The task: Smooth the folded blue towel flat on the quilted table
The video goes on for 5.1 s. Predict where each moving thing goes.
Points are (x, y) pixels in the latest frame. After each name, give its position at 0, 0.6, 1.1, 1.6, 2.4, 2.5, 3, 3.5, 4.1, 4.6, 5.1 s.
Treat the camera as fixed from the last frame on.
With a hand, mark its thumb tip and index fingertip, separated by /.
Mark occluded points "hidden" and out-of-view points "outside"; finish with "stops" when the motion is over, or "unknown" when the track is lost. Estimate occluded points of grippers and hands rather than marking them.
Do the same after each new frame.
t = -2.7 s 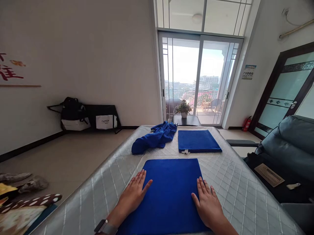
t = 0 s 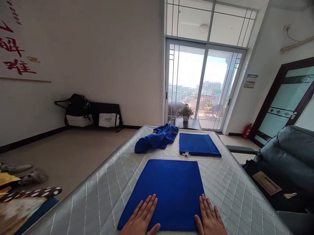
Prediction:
right hand: (194, 215)/(199, 199) (201, 212)/(202, 197) (192, 186)/(197, 176) (193, 186)/(197, 176) (193, 186)/(197, 176) (193, 184)/(197, 174) (191, 171)/(194, 163) stops

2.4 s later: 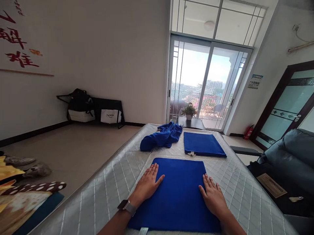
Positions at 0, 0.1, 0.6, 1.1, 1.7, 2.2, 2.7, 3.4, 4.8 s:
left hand: (164, 177)/(158, 166) (164, 177)/(158, 166) (164, 177)/(158, 166) (167, 175)/(160, 165) (200, 172)/(195, 164) (165, 166)/(161, 158) (166, 166)/(161, 158) (164, 167)/(162, 159) (172, 166)/(166, 157)
right hand: (200, 188)/(204, 177) (200, 185)/(203, 175) (198, 172)/(201, 164) stops

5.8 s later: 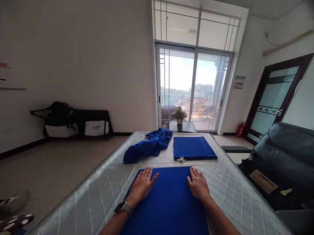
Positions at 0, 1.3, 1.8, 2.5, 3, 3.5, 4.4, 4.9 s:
left hand: (158, 177)/(154, 169) (154, 177)/(148, 168) (154, 176)/(149, 168) (172, 174)/(169, 166) (184, 175)/(182, 167) (155, 175)/(152, 168) (178, 172)/(176, 167) (189, 175)/(187, 168)

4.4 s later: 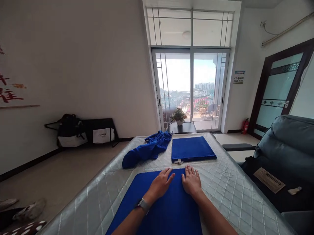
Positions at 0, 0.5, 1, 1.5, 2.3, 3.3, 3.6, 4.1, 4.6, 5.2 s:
left hand: (173, 175)/(172, 170) (185, 178)/(184, 170) (151, 182)/(153, 174) (150, 181)/(149, 173) (147, 179)/(144, 172) (145, 182)/(144, 173) (146, 180)/(142, 172) (190, 180)/(187, 170) (164, 182)/(160, 172) (145, 183)/(140, 175)

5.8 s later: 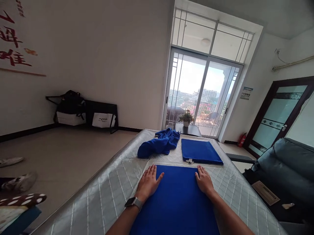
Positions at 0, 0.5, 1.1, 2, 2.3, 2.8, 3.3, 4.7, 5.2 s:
left hand: (163, 174)/(155, 166) (163, 175)/(156, 166) (178, 183)/(174, 171) (159, 185)/(156, 174) (160, 185)/(155, 173) (161, 184)/(156, 173) (161, 184)/(156, 173) (160, 185)/(156, 174) (198, 200)/(193, 185)
right hand: (197, 173)/(198, 166) (198, 186)/(200, 177) (199, 187)/(200, 177) (199, 187)/(200, 177) (198, 187)/(200, 177) (198, 187)/(200, 177) (198, 187)/(200, 177) (199, 190)/(201, 180) (200, 193)/(201, 182)

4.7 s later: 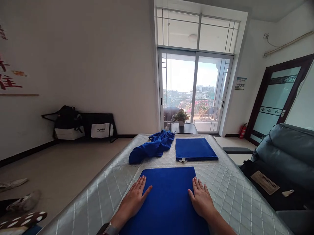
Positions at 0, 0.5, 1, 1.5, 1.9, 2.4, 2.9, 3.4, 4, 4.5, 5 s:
left hand: (150, 189)/(147, 178) (188, 200)/(184, 184) (164, 199)/(161, 184) (143, 199)/(139, 185) (144, 198)/(139, 185) (143, 198)/(138, 184) (194, 215)/(195, 194) (161, 206)/(160, 188) (146, 209)/(144, 192) (146, 208)/(144, 192) (186, 217)/(187, 196)
right hand: (189, 190)/(193, 179) (191, 192)/(193, 180) (190, 191)/(193, 180) (188, 191)/(193, 180) (189, 193)/(193, 181) (189, 200)/(194, 187) (191, 203)/(191, 189) (190, 200)/(194, 187) (189, 201)/(193, 187) (189, 213)/(194, 197) (191, 214)/(194, 197)

